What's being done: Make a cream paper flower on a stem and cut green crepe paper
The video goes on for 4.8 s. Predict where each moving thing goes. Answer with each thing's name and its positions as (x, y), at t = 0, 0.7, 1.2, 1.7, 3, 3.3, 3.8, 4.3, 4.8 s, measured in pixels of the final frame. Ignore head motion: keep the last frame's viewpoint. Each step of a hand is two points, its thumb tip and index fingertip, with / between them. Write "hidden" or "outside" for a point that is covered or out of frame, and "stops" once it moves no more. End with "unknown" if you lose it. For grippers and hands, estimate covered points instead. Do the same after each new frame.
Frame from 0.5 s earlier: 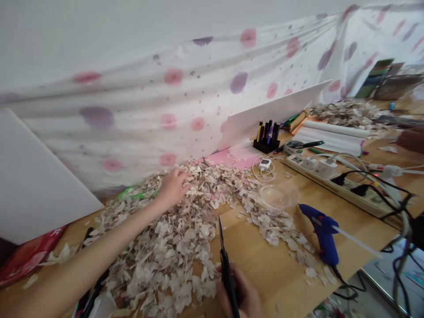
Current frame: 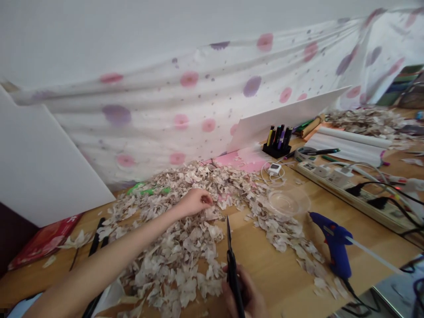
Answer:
black-handled scissors: (231, 260) (235, 259) (195, 247) (197, 258) (202, 254) (204, 254) (210, 251) (212, 255) (209, 258)
small pale papery petal: (207, 202) (184, 213) (164, 268) (168, 287) (177, 291) (181, 303) (187, 297) (186, 289) (185, 292)
left hand: (214, 204)/(212, 203) (181, 211)/(188, 209) (158, 265)/(163, 263) (161, 304)/(164, 289) (168, 302)/(173, 310) (171, 312)/outside (167, 309)/(169, 302) (181, 298)/(188, 289) (186, 299)/(191, 294)
right hand: (224, 278)/(222, 272) (221, 275)/(227, 266) (162, 274)/(189, 253) (168, 289)/(192, 264) (179, 291)/(196, 266) (182, 289)/(199, 269) (186, 283)/(205, 262) (186, 287)/(205, 265) (183, 291)/(204, 267)

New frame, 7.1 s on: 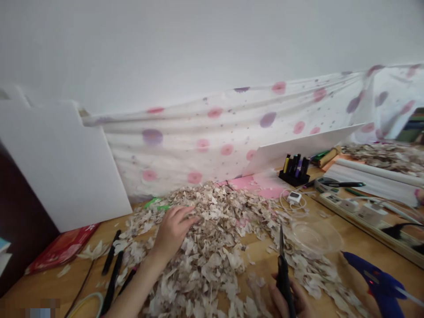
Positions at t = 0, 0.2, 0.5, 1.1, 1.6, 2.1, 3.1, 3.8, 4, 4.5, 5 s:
black-handled scissors: hidden (262, 277) (230, 294) (191, 304) outside outside outside outside outside outside outside
pinkish papery husk piece: (197, 218) (197, 255) outside outside outside outside outside outside outside outside outside
left hand: (189, 218)/(199, 217) (187, 257)/(193, 260) outside outside outside outside outside outside outside outside outside

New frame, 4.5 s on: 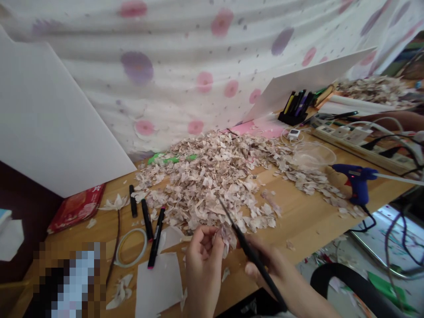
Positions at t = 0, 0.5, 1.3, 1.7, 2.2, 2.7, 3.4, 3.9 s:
black-handled scissors: (241, 238) (241, 223) (245, 222) (245, 221) (250, 262) (238, 270) (238, 263) (257, 217)
pinkish papery husk piece: (225, 236) (227, 238) (231, 249) (231, 248) (219, 240) (220, 245) (221, 246) (234, 252)
left hand: (221, 230)/(220, 235) (223, 235)/(221, 233) (231, 244)/(223, 245) (232, 243)/(224, 245) (213, 232)/(206, 237) (218, 238)/(213, 243) (219, 236)/(212, 241) (238, 250)/(227, 242)
right hand: (241, 260)/(234, 248) (225, 249)/(231, 228) (229, 255)/(237, 231) (232, 252)/(238, 231) (250, 314)/(238, 270) outside/(232, 285) (239, 309)/(235, 282) (237, 261)/(245, 230)

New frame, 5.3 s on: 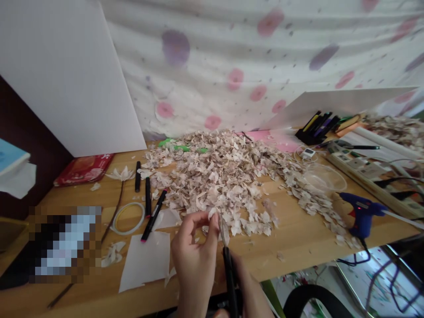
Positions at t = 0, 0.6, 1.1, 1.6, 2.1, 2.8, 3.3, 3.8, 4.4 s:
black-handled scissors: (227, 258) (228, 256) (229, 254) (231, 255) (234, 258) (267, 241) (253, 229) (256, 227) (254, 235)
pinkish papery husk piece: (215, 215) (210, 218) (214, 223) (215, 223) (215, 221) (224, 234) (233, 245) (235, 246) (234, 248)
left hand: (216, 217)/(210, 218) (212, 218)/(206, 225) (217, 222)/(212, 230) (219, 223)/(213, 229) (219, 224)/(212, 226) (231, 236)/(225, 237) (233, 245)/(236, 243) (232, 245)/(229, 234) (229, 242)/(227, 242)
right hand: outside/(221, 246) (218, 308)/(223, 250) (214, 317)/(222, 252) (226, 313)/(224, 253) (225, 295)/(223, 262) (241, 260)/(250, 237) (239, 245)/(245, 228) (238, 246)/(244, 227) (233, 255)/(240, 236)

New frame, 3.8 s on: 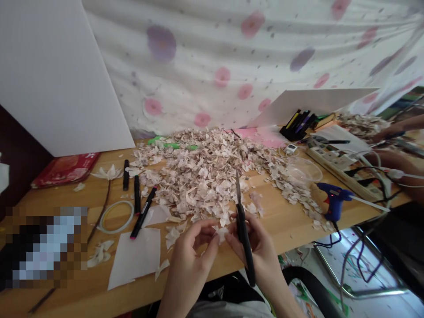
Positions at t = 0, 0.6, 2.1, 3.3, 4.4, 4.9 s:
black-handled scissors: (240, 215) (238, 223) (225, 220) (230, 240) (227, 237) (232, 237)
pinkish papery husk piece: (221, 233) (221, 236) (215, 228) (216, 219) stops
left hand: (218, 233)/(216, 223) (216, 230)/(214, 231) (208, 231)/(212, 226) (216, 218)/(215, 220) (211, 218)/(215, 215) (212, 217)/(215, 216)
right hand: (223, 233)/(230, 217) (219, 241)/(227, 224) (210, 235)/(219, 219) (220, 280)/(225, 237) (220, 267)/(218, 243) (225, 263)/(226, 238)

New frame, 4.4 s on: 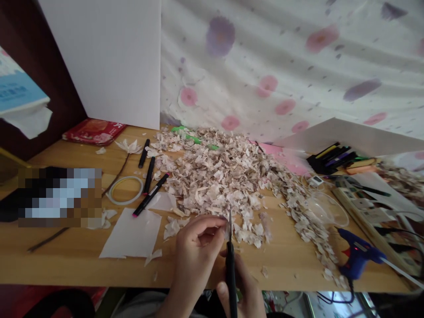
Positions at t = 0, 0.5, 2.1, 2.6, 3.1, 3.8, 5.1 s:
black-handled scissors: (230, 251) (234, 252) (241, 265) (235, 264) (234, 261) (234, 263) (243, 264)
pinkish papery husk piece: (227, 226) (226, 225) (232, 235) (232, 233) (228, 230) (226, 228) (231, 237)
left hand: (222, 226)/(227, 224) (223, 225)/(226, 225) (228, 231)/(231, 233) (228, 231)/(232, 234) (225, 229)/(228, 232) (223, 230)/(226, 231) (231, 243)/(233, 240)
right hand: (216, 280)/(218, 252) (220, 277)/(227, 250) (241, 314)/(226, 264) (231, 316)/(218, 258) (226, 305)/(215, 269) (220, 294)/(219, 272) (230, 295)/(236, 262)

